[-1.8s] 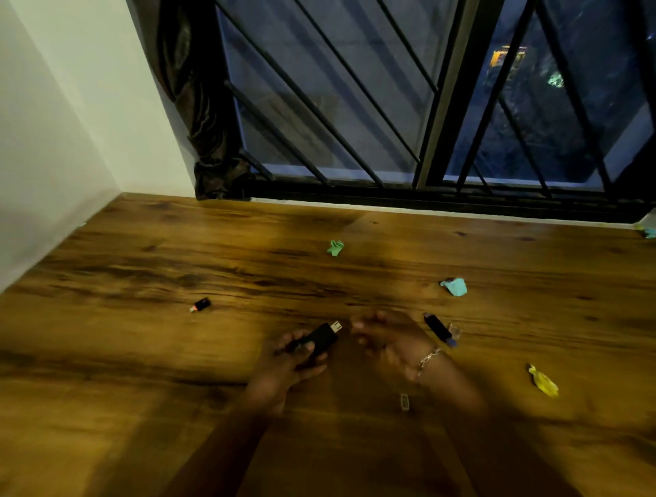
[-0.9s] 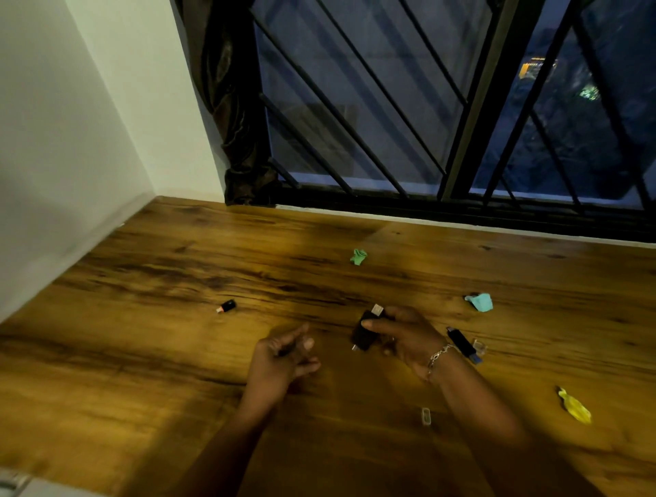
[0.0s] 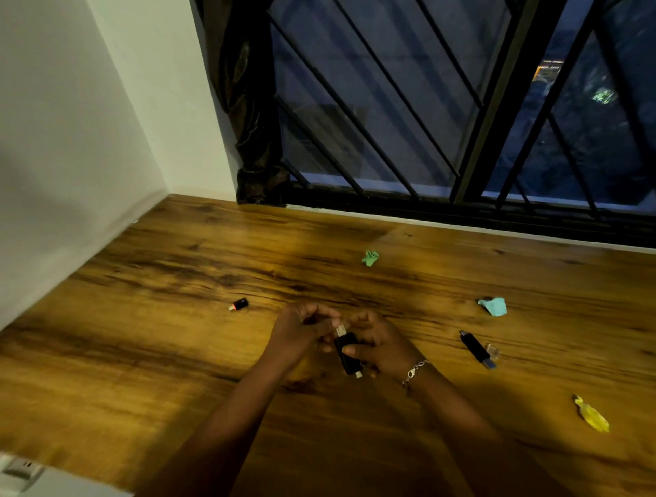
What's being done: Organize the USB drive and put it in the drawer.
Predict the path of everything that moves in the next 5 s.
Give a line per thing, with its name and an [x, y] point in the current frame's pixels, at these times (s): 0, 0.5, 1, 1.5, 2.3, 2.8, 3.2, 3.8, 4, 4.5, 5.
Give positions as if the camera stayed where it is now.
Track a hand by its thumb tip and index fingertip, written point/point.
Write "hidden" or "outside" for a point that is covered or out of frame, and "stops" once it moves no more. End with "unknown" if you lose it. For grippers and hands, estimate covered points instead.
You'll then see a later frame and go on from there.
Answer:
wide black USB drive: [348, 353] [343, 360] [325, 335] [334, 340] [340, 340] [344, 335] [332, 334] [338, 337] stops
slim black USB drive: [477, 349] [477, 349] [477, 349] [477, 349] [477, 349] [477, 349] [472, 338] [481, 376] [480, 388] [463, 382] [461, 387]
small clear USB cap: [439, 421] [439, 421] [439, 421] [439, 421] [439, 421] [439, 421] [439, 421] [432, 399] [430, 392] [418, 377] [422, 386]
left hand: [339, 321]/[342, 318] [338, 333]/[333, 329] [308, 325]/[310, 321] [314, 331]/[315, 330] [321, 342]/[317, 337] [326, 334]/[325, 330] [318, 324]/[314, 321] [438, 411]/[447, 404] [431, 387]/[436, 384] [411, 380]/[423, 376] [419, 386]/[431, 385]
right hand: [345, 349]/[347, 324] [335, 350]/[341, 324] [358, 358]/[349, 342] [353, 352]/[351, 343] [356, 333]/[356, 328] [364, 333]/[363, 327] [464, 335]/[463, 328] [468, 370]/[466, 356] [466, 392]/[465, 369] [453, 382]/[438, 371] [445, 386]/[446, 376]

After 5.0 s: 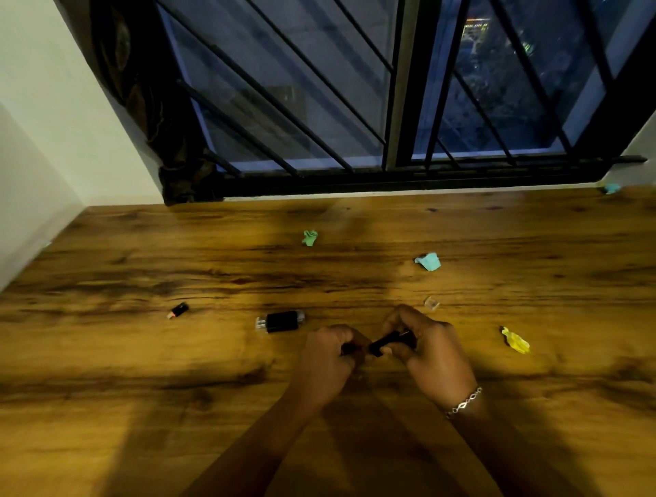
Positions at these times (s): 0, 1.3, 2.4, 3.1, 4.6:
wide black USB drive: [281, 322] [281, 322] [281, 322] [281, 322] [108, 445]
slim black USB drive: [391, 343] [344, 341] [342, 343] [331, 343] [126, 461]
large clear USB cap: [432, 303] [389, 318] [360, 330] [356, 338] hidden
left hand: [362, 350]/[373, 347] [335, 355]/[334, 347] [333, 350]/[331, 341] [268, 332]/[267, 322] [42, 453]/[22, 423]
right hand: [384, 345]/[379, 336] [389, 319]/[387, 308] [355, 332]/[353, 324] [358, 340]/[350, 337] [127, 459]/[119, 403]

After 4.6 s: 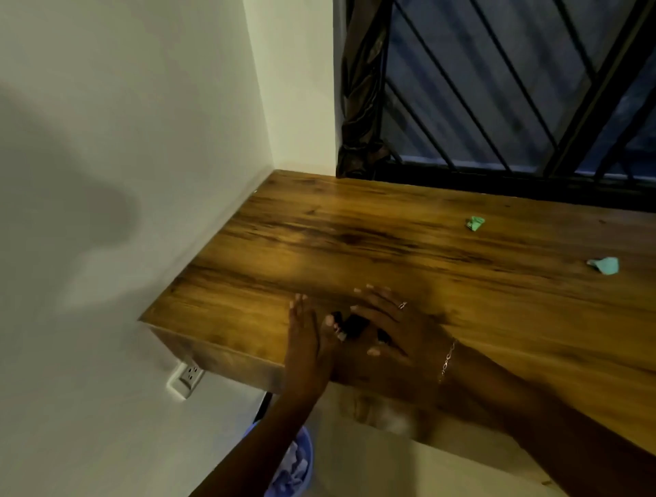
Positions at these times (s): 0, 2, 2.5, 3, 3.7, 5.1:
wide black USB drive: [352, 327] [345, 342] [345, 342] [354, 331] [247, 464] outside
slim black USB drive: [383, 335] [375, 347] [375, 347] [383, 332] [294, 460] outside
wooden drawer: [379, 412] outside outside stops
left hand: [322, 316]/[293, 297] outside [285, 467]/[299, 446] [348, 345]/[368, 299] [267, 477]/[291, 404] [307, 408]/[303, 330]

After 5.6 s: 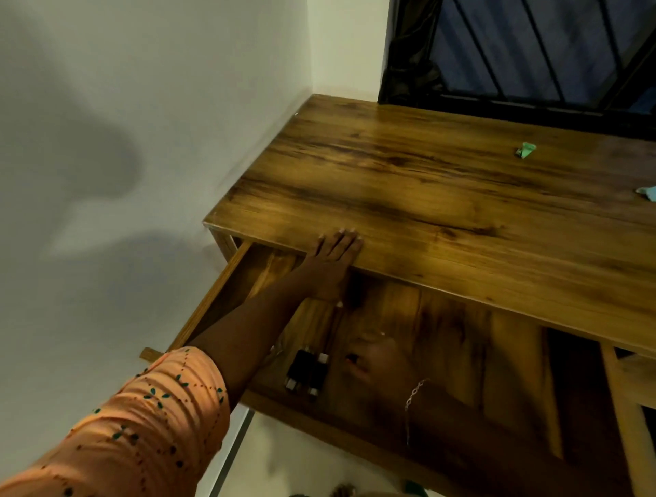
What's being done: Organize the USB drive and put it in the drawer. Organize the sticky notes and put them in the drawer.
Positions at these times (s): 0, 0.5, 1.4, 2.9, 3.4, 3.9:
small black USB adapter: [353, 359] [336, 388] hidden hidden hidden hidden
wooden drawer: [400, 369] [400, 369] [402, 353] [402, 311] [457, 315] [457, 315]
left hand: [348, 300]/[357, 235] [354, 297]/[358, 235] [393, 370]/[378, 333] [409, 285]/[396, 277] unknown
right hand: [344, 353]/[344, 353] [342, 368]/[335, 363] [370, 396]/[381, 353] [421, 315]/[421, 293] outside outside

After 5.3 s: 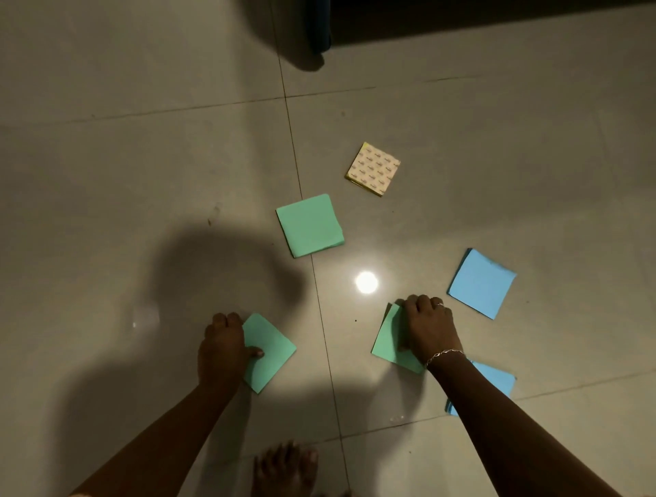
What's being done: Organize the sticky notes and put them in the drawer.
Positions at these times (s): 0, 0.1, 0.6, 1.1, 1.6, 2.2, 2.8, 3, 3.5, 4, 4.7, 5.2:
green sticky note pad: [401, 338] [401, 338] outside hidden hidden hidden hidden hidden hidden hidden hidden hidden
left hand: [259, 350]/[235, 329] [247, 341]/[235, 331] outside unknown
right hand: [420, 359]/[419, 317] [417, 334]/[412, 305] outside unknown

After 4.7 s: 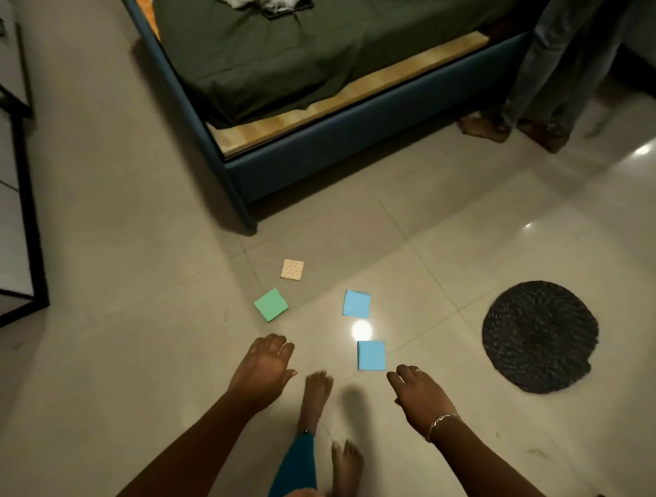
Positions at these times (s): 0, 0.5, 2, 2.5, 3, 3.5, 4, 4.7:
blue sticky note pad: [357, 304] [358, 302] [315, 360] outside hidden hidden hidden hidden
blue sticky note pad: [371, 356] [371, 354] [369, 346] [129, 412] outside hidden hidden hidden
left hand: [290, 401]/[287, 369] [344, 309]/[345, 297] [303, 357]/[299, 352] outside unknown
right hand: [411, 437]/[399, 402] [393, 364]/[386, 349] [400, 380]/[382, 358] outside/[74, 473] unknown

